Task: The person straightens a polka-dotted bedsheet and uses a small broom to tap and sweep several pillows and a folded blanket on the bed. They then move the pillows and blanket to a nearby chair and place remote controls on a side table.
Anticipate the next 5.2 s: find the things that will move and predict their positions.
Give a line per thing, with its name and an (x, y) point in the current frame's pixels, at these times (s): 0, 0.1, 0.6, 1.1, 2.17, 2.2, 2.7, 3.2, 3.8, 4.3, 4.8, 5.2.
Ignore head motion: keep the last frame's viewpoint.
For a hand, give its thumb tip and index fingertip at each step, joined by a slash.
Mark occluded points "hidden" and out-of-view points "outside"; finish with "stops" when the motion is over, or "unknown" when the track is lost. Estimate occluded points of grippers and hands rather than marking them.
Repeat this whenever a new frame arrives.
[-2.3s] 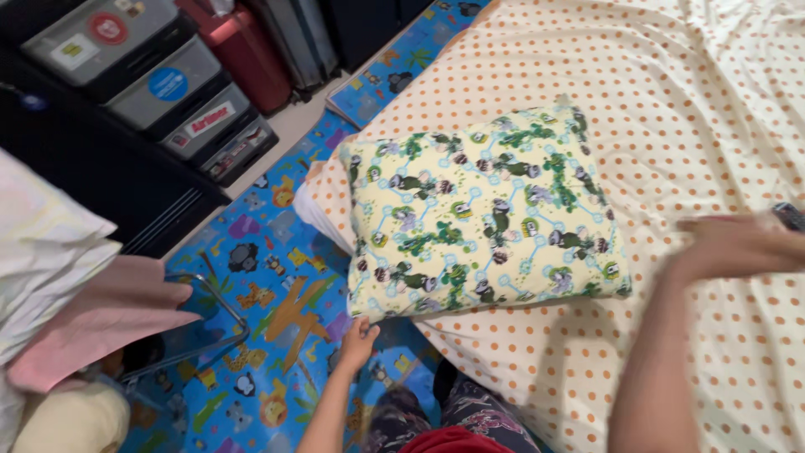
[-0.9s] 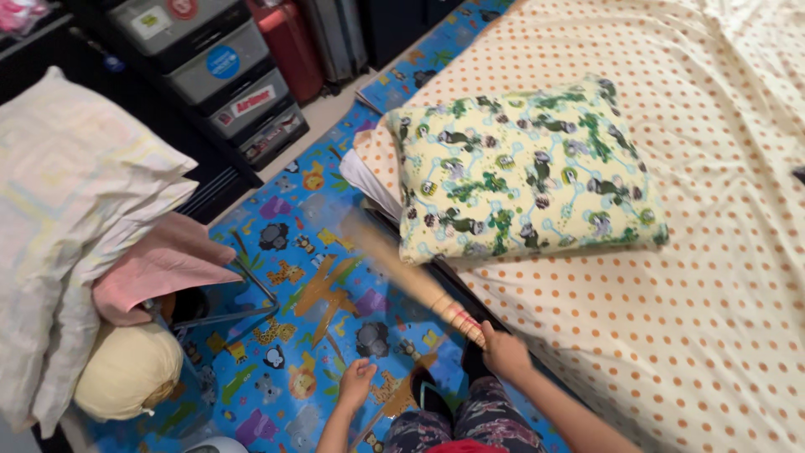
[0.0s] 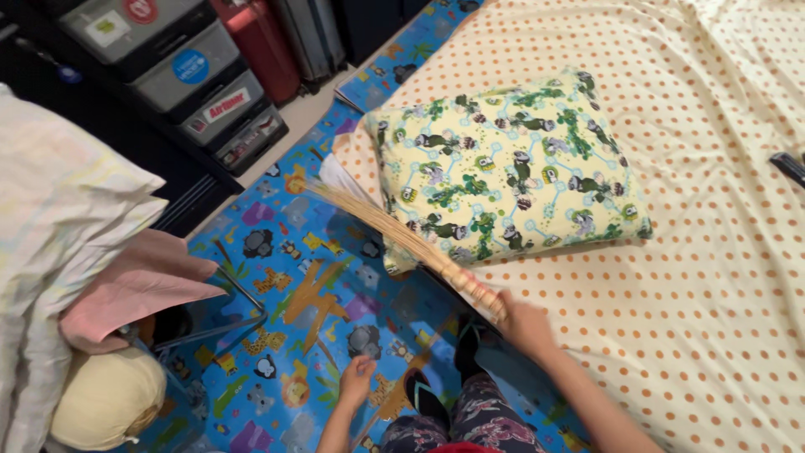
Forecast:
yellow-green cartoon pillow: (503, 172) (503, 172) (503, 172) (506, 152) (504, 147) (505, 146) (485, 190) (372, 255) (134, 237) outside outside outside
small stick broom: (409, 242) (465, 210) (467, 197) (635, 122) (772, 91) stops
left hand: (376, 359)/(369, 352) (380, 349)/(373, 342) (416, 305)/(409, 299) (438, 236)/(406, 220) (419, 193)/(392, 209) (420, 192)/(395, 208) (387, 216)/(375, 224) (289, 333)/(288, 347) (69, 438)/(66, 448) outside outside outside
right hand: (503, 317)/(503, 295) (529, 283)/(533, 266) (490, 295)/(500, 277) (623, 214)/(643, 207) (608, 155)/(612, 175) (609, 154)/(612, 176) (582, 175)/(606, 199) (451, 179)/(469, 185) (239, 104)/(247, 106) outside (108, 32)/(141, 30) (106, 18)/(135, 27)

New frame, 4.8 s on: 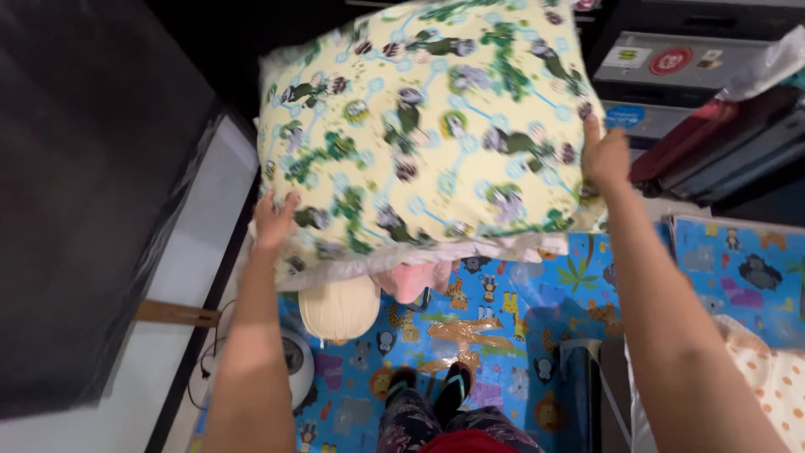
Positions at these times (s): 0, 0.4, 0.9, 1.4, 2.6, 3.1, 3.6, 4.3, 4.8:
yellow-green cartoon pillow: (421, 132) (429, 119) (436, 131) (490, 183) hidden hidden hidden hidden hidden
left hand: (297, 190)/(284, 183) (311, 185)/(279, 181) (443, 184)/(402, 136) (605, 399)/(621, 341) outside outside outside outside outside
right hand: (592, 112)/(612, 125) (613, 114)/(618, 129) (632, 177)/(678, 166) (657, 445)/outside outside outside outside outside outside

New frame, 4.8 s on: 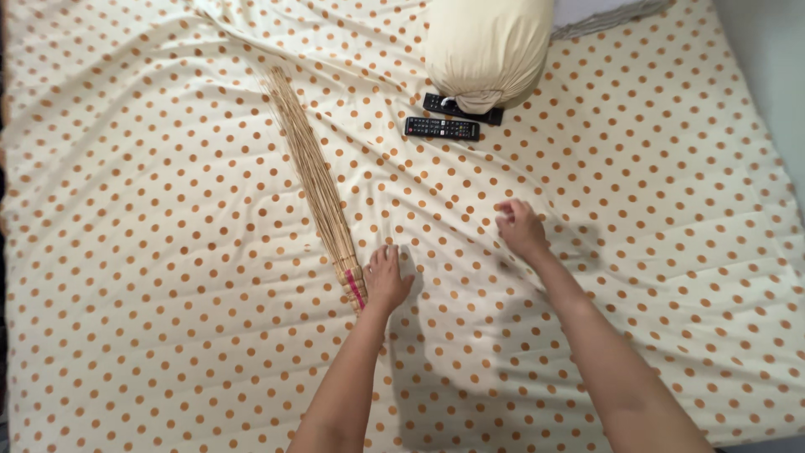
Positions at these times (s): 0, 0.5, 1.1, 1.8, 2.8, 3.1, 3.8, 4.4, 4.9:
pair of black remote controls: (452, 120) (452, 120) (455, 139) (473, 367) outside outside outside outside outside
left hand: (410, 279)/(394, 246) (412, 291)/(384, 228) (416, 292)/(385, 228) (434, 386)/(439, 346) outside outside outside/(718, 435) outside/(709, 431) outside
right hand: (497, 220)/(501, 210) (463, 149)/(472, 116) (468, 160)/(476, 135) (468, 399)/(495, 382) outside outside outside outside outside

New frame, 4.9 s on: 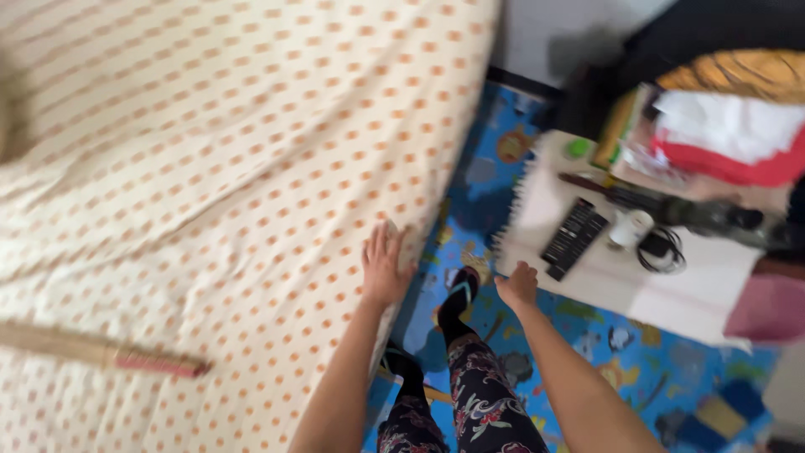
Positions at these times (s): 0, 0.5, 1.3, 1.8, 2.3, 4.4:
small stick broom: (82, 347) (82, 347) (82, 347) (82, 347) (82, 347) (122, 226)
cream bolster pillow: (10, 107) (10, 107) (10, 107) (10, 107) (10, 107) outside
left hand: (414, 268)/(402, 230) (300, 415)/(268, 392) (190, 355)/(143, 345) (176, 308)/(114, 299) (179, 303)/(122, 291) outside
right hand: (496, 275)/(522, 260) (389, 323)/(401, 300) (203, 281)/(192, 259) (126, 180)/(103, 158) outside (205, 286)/(197, 264)

